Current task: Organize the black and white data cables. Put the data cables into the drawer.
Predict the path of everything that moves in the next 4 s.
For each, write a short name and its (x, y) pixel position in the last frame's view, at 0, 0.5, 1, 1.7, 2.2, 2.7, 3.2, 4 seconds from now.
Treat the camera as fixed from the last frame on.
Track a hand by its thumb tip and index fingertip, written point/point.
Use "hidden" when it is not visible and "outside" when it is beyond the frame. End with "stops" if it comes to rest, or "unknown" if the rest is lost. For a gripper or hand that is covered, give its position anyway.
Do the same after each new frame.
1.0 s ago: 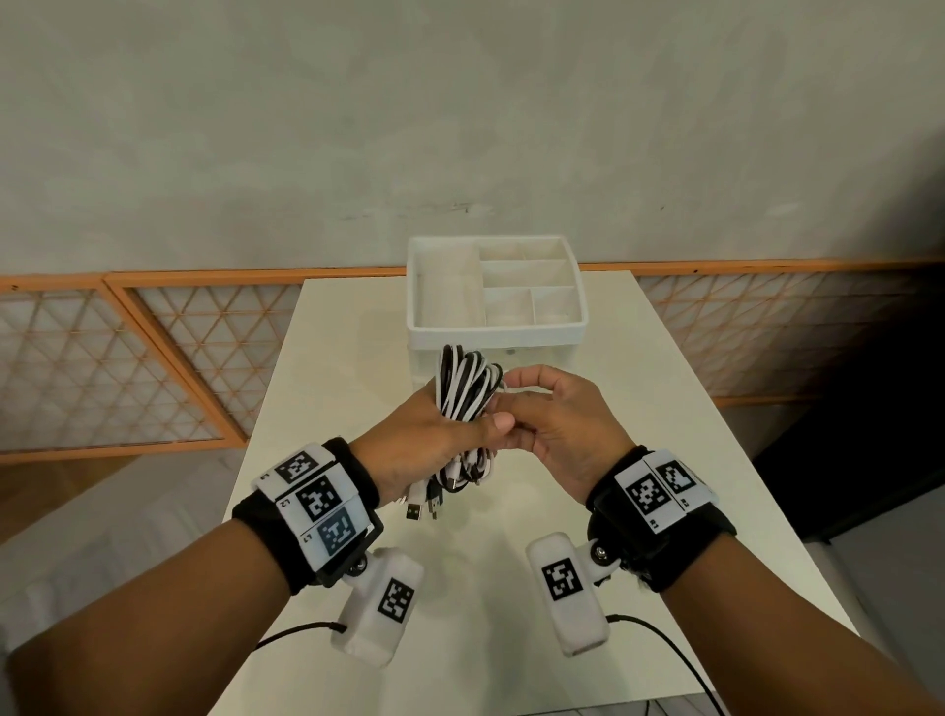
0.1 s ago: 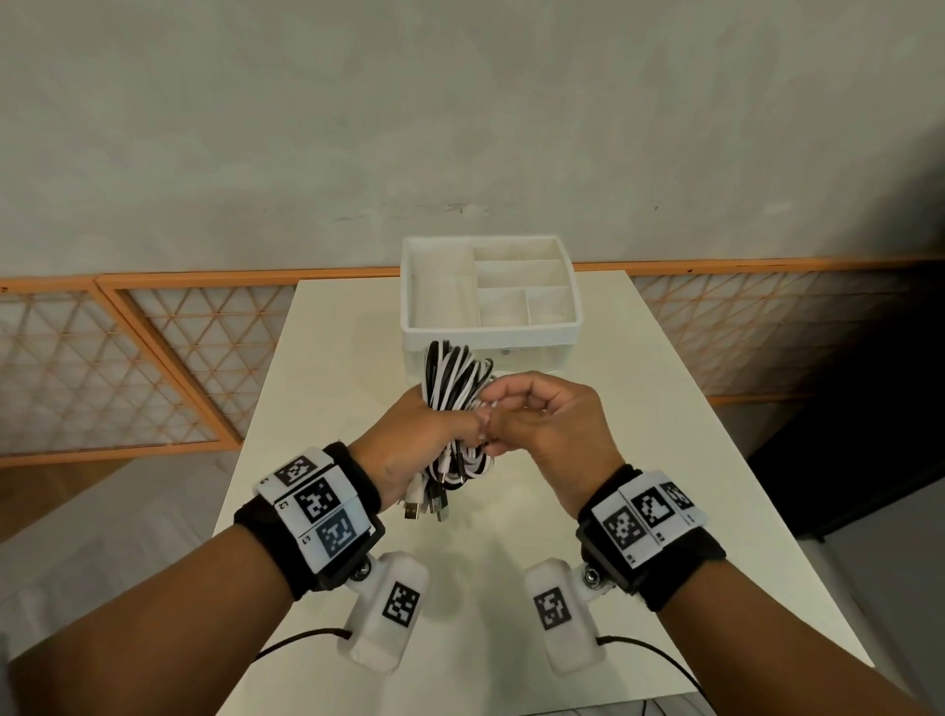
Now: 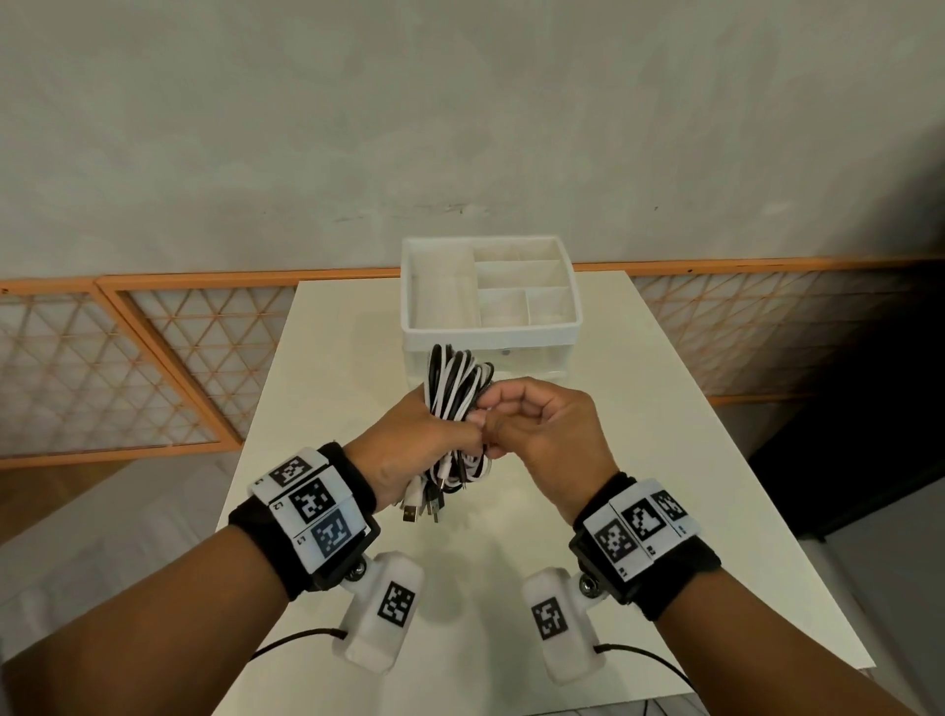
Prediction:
bundle of black and white data cables: (455, 418) (452, 429) (475, 420) (492, 424) (558, 403) (578, 385) (480, 361) (499, 433)
clear plastic drawer: hidden hidden hidden (479, 408) (493, 406) (483, 431) stops
left hand: (483, 449)/(494, 427) (474, 461)/(489, 442) (495, 431)/(509, 434) (518, 458)/(527, 452) (486, 398)/(489, 393) (514, 458)/(510, 459) (495, 478)/(481, 438) (480, 423)/(483, 404)
right hand: (476, 418)/(479, 406) (462, 428)/(502, 397) (433, 425)/(458, 370) (452, 426)/(469, 388) (525, 394)/(544, 371) (545, 380)/(567, 350) (457, 384)/(471, 330) (475, 453)/(474, 420)

